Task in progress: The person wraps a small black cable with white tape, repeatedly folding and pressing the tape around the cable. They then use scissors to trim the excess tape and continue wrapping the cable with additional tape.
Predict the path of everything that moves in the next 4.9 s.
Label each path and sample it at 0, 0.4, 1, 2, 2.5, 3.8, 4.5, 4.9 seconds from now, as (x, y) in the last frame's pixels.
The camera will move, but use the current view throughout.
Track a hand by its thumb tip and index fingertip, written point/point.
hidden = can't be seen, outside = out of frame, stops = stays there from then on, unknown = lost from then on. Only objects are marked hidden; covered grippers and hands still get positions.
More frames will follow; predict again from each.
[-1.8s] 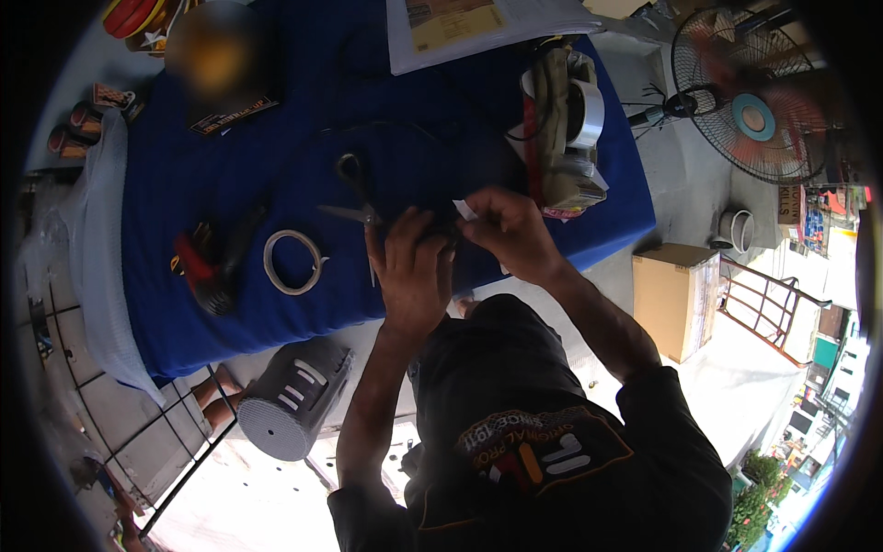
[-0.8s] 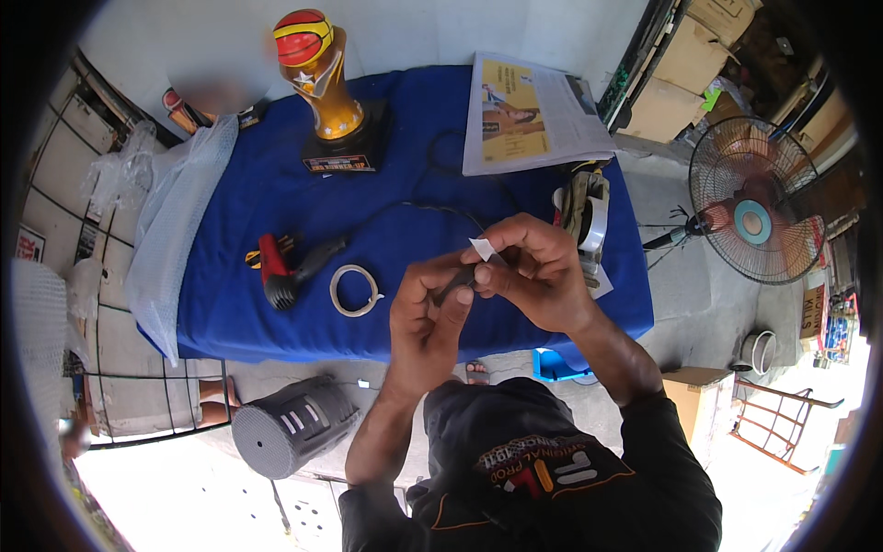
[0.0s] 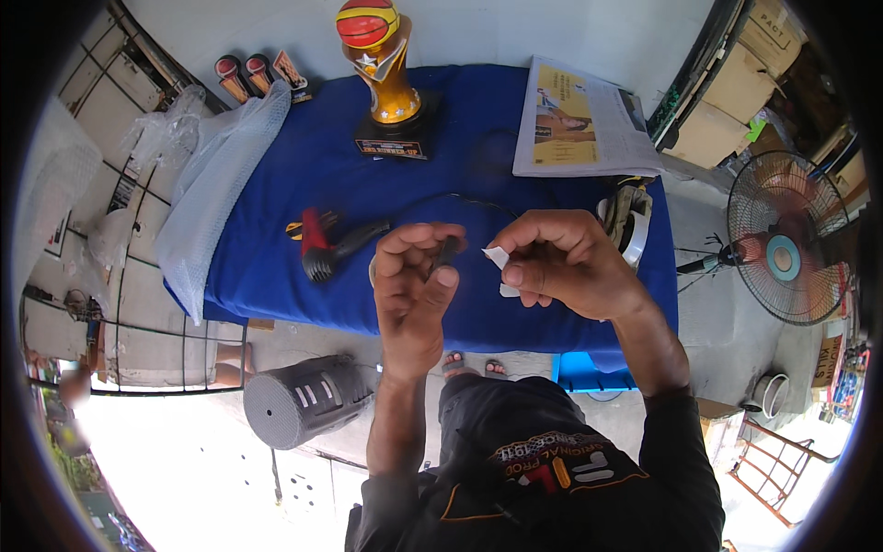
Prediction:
black-handled scissors: (444, 254) (377, 268) (375, 290) (453, 310) (428, 315) (444, 296) (443, 301) (448, 307)
strip of white tape: (498, 258) (449, 268) (441, 272) (469, 303) (458, 297) (461, 270) (443, 281) (457, 300)
left hand: (455, 274)/(428, 227) (382, 273)/(347, 245) (391, 298)/(366, 263) (474, 319)/(437, 284) (444, 311)/(433, 296) (454, 302)/(435, 262) (462, 309)/(444, 282) (470, 321)/(456, 288)
right hand: (507, 272)/(495, 256) (455, 281)/(452, 271) (465, 271)/(452, 248) (473, 296)/(466, 274) (467, 296)/(464, 274) (477, 277)/(457, 238) (450, 292)/(437, 230) (464, 297)/(433, 253)

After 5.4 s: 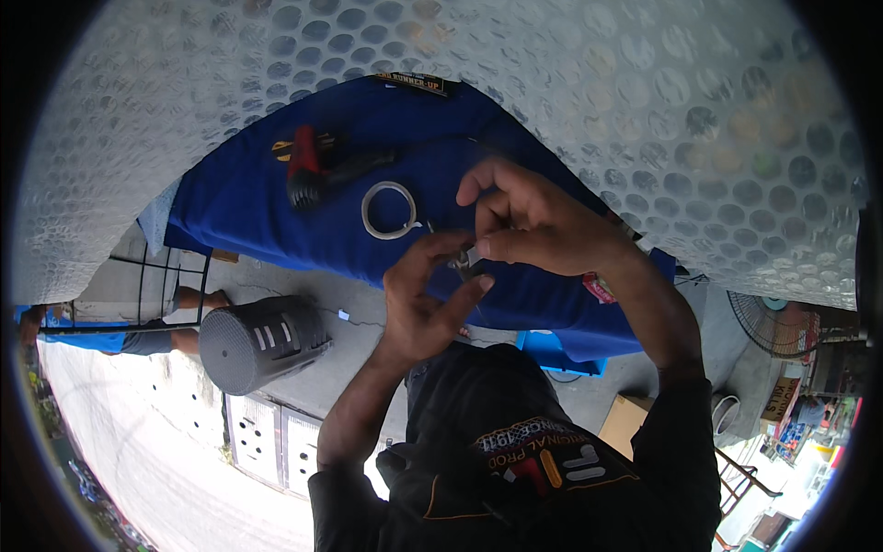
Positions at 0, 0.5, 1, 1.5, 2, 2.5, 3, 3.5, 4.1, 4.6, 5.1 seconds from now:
black-handled scissors: (458, 261) (464, 263) (474, 261) (478, 262) (474, 259) (458, 242) (449, 262) (450, 264) (434, 267) (446, 255) (455, 232)
strip of white tape: (473, 255) (471, 257) (474, 251) (488, 257) (470, 252) (457, 223) (451, 222) (452, 223) (448, 232) (463, 247) (462, 260)
left hand: (484, 280)/(465, 236) (490, 280)/(457, 242) (484, 279)/(471, 247) (497, 282)/(488, 256) (479, 262)/(475, 239) (448, 227)/(453, 210) (446, 207)/(452, 216) (439, 203)/(447, 214) (446, 220)/(445, 229) (449, 207)/(450, 216) (472, 238)/(477, 204)
right hand: (482, 252)/(462, 202) (485, 249)/(480, 203) (482, 248)/(476, 220) (482, 265)/(473, 241) (472, 244)/(460, 219) (468, 254)/(482, 242) (448, 248)/(466, 234) (450, 239)/(469, 227) (445, 247)/(459, 248) (467, 275)/(475, 267) (476, 281)/(443, 249)

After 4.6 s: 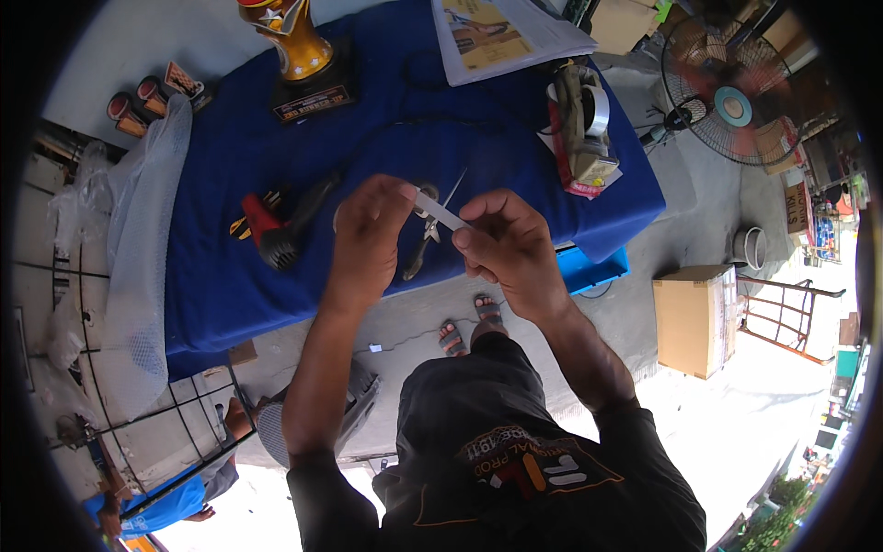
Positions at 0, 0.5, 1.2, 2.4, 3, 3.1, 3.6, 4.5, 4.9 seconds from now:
black-handled scissors: (430, 229) (426, 205) (450, 230) (458, 269) (450, 297) (452, 298) (456, 288) (441, 293) (434, 275)
strip of white tape: (440, 213) (446, 223) (451, 179) (452, 210) (450, 257) (455, 263) (457, 260) (455, 237) (427, 251)
left hand: (408, 186)/(414, 194) (444, 201)/(431, 170) (454, 213)/(453, 185) (452, 255)/(446, 228) (447, 283)/(435, 257) (448, 284)/(437, 260) (439, 274)/(438, 246) (427, 270)/(439, 251) (421, 250)/(419, 236)
right hand: (457, 232)/(460, 223) (468, 232)/(423, 218) (459, 150)/(433, 141) (438, 164)/(435, 170) (426, 221)/(430, 229) (424, 227)/(428, 235) (426, 233)/(421, 242) (465, 201)/(463, 204) (443, 257)/(446, 235)

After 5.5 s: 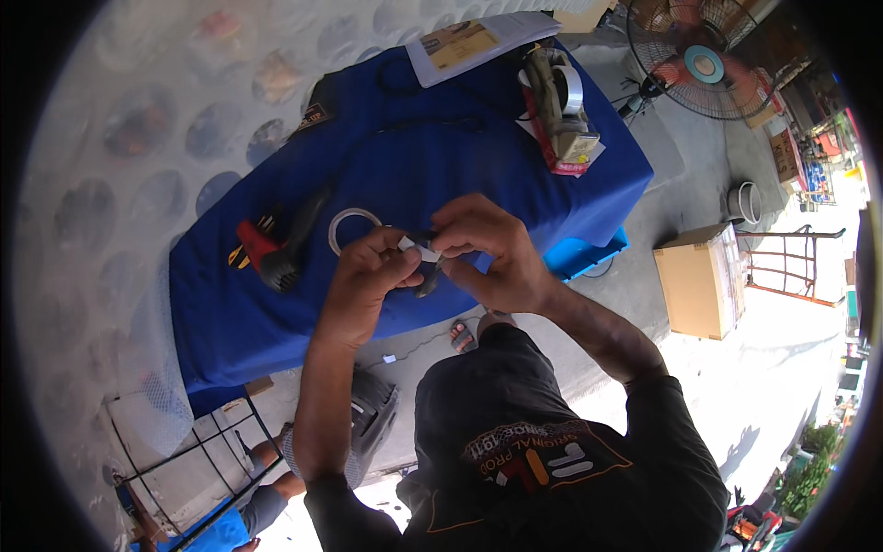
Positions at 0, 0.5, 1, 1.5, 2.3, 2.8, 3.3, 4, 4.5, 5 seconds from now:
black-handled scissors: (430, 265) (434, 247) (457, 258) (469, 274) (414, 299) (388, 309) (379, 311) (377, 303) (421, 306) (434, 296)
strip of white tape: (421, 250) (429, 245) (453, 256) (470, 266) (415, 260) (404, 280) (393, 293) (395, 287) (392, 255) (399, 252)
left hand: (415, 252)/(422, 240) (427, 254)/(433, 240) (445, 267)/(447, 243) (468, 276)/(465, 254) (409, 285)/(409, 293) (395, 313)/(368, 294) (395, 323)/(363, 304) (396, 296)/(390, 272) (378, 253)/(392, 251) (388, 253)/(403, 249)
right hand: (446, 260)/(444, 249) (443, 264)/(443, 254) (461, 274)/(462, 275) (490, 252)/(458, 259) (413, 272)/(410, 267) (400, 267)/(405, 280) (389, 279)/(396, 292) (408, 274)/(400, 268) (420, 274)/(416, 255) (416, 273)/(422, 258)

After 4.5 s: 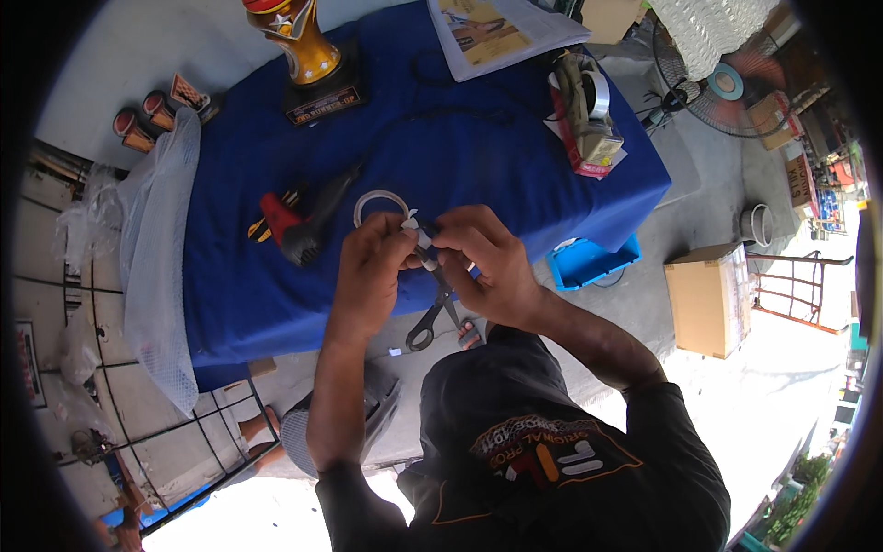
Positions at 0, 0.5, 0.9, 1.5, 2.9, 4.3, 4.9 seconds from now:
black-handled scissors: (444, 287) (459, 278) (449, 245) (452, 258) (486, 293) (478, 297) (445, 288)
strip of white tape: (419, 235) (427, 232) (447, 236) (446, 225) (495, 265) (494, 268) (492, 278)
left hand: (407, 231)/(419, 231) (417, 231)/(431, 230) (439, 247)/(443, 231) (440, 239)/(448, 221) (480, 276)/(481, 257) (472, 276)/(483, 259) (463, 266)/(463, 246)
right hand: (445, 257)/(444, 236) (441, 254)/(449, 240) (453, 256)/(458, 248) (473, 234)/(463, 233) (493, 248)/(495, 240) (494, 285)/(497, 273) (505, 256)/(490, 288)

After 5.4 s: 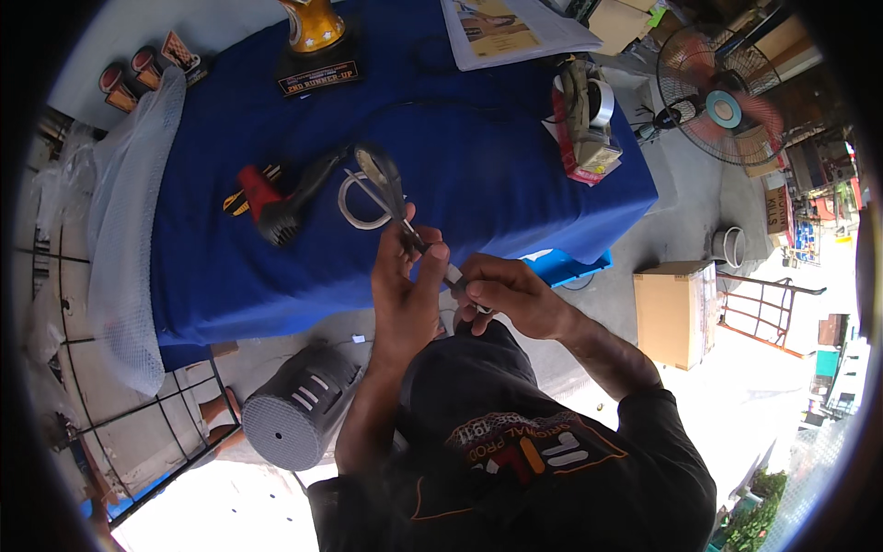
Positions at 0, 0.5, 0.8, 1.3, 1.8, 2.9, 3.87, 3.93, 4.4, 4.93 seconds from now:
black-handled scissors: (417, 243) (451, 248) (451, 238) (482, 246) (503, 235) (536, 228) (482, 212) (476, 210) (429, 236) (411, 260)
strip of white tape: (453, 275) (466, 277) (468, 284) (476, 296) (500, 271) (511, 258) (464, 257) (462, 258) (462, 278) (447, 300)
left hand: (437, 247)/(414, 207) (426, 260)/(422, 242) (451, 264)/(460, 252) (468, 275)/(481, 265) (456, 271)/(466, 261) (481, 314)/(479, 297) (458, 307)/(439, 300) (459, 309)/(443, 304) (444, 297)/(425, 271) (419, 283)/(421, 274)
right hand: (474, 283)/(465, 300) (476, 293)/(469, 288) (506, 298)/(466, 273) (514, 307)/(466, 310) (532, 282)/(484, 302) (537, 244)/(494, 268) (498, 270)/(455, 269) (500, 266)/(455, 269) (471, 281)/(463, 287) (453, 291)/(449, 311)

